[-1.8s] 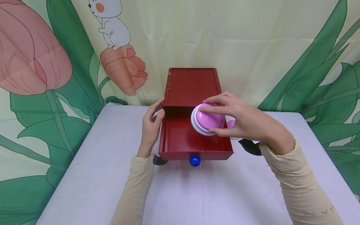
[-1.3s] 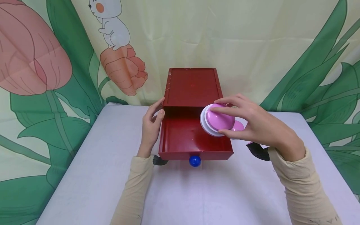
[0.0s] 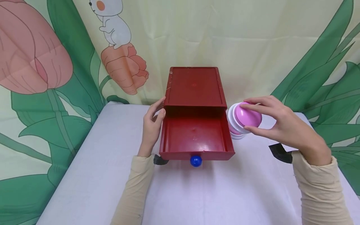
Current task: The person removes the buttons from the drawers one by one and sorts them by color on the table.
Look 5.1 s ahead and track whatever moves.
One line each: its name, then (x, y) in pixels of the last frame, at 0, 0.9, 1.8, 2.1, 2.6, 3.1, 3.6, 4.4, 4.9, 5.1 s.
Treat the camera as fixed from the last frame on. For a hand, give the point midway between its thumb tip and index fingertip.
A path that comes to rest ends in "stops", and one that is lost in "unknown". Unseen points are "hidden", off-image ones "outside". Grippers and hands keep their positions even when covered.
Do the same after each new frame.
pink button with white base: (245, 117) (250, 119) (255, 121) (257, 121) (258, 124) (257, 128) stops
right hand: (250, 122) (252, 119) (256, 120) (257, 120) (257, 122) (257, 125) (256, 127) (257, 124) (253, 124) (252, 124)

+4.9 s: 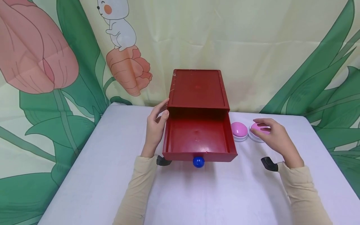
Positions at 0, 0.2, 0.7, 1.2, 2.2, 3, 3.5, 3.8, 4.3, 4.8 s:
right hand: (256, 126) (254, 127) (252, 133) (248, 141) (234, 160) (217, 166) (206, 169) (200, 168) (198, 164) (197, 162)

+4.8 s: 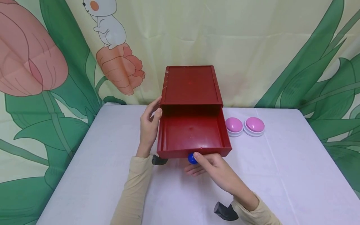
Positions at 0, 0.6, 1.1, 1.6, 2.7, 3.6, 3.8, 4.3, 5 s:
red drawer with blue knob: (193, 133) (192, 129) (192, 126) (192, 122) (192, 116) (192, 112) stops
right hand: (192, 159) (190, 153) (189, 145) (189, 137) (188, 121) (188, 115) (189, 116) (199, 122) (189, 128)

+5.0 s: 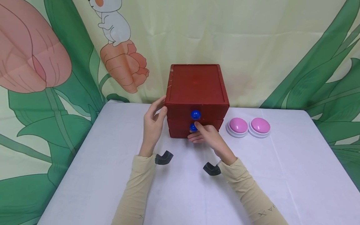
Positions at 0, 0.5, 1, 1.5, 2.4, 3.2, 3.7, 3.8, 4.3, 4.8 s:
red drawer with blue knob: (195, 126) (195, 126) (195, 129) (195, 132) (196, 135) (197, 139) (197, 140) (197, 140) (198, 143) (197, 145)
right hand: (194, 128) (193, 129) (194, 135) (195, 142) (195, 150) (196, 159) (197, 161) (196, 162) (197, 166) (198, 170)

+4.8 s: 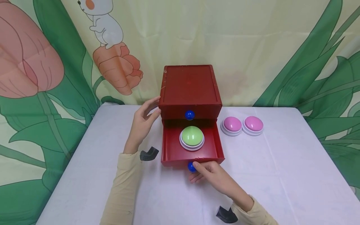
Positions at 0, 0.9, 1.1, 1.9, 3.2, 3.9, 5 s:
right hand: (193, 170) (205, 169) (209, 168) (215, 149) (197, 141) (193, 139) (196, 138)

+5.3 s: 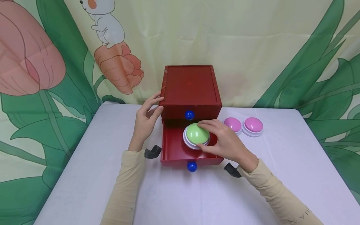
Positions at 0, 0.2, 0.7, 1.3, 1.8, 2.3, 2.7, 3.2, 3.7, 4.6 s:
green button with white base: (196, 136) (199, 136) (205, 135) (216, 135) (225, 135) (235, 134) (236, 136) (237, 141) (236, 143) (235, 146)
right hand: (199, 138) (202, 138) (210, 136) (222, 136) (231, 135) (241, 136) (243, 138) (242, 141) (240, 142) (239, 146)

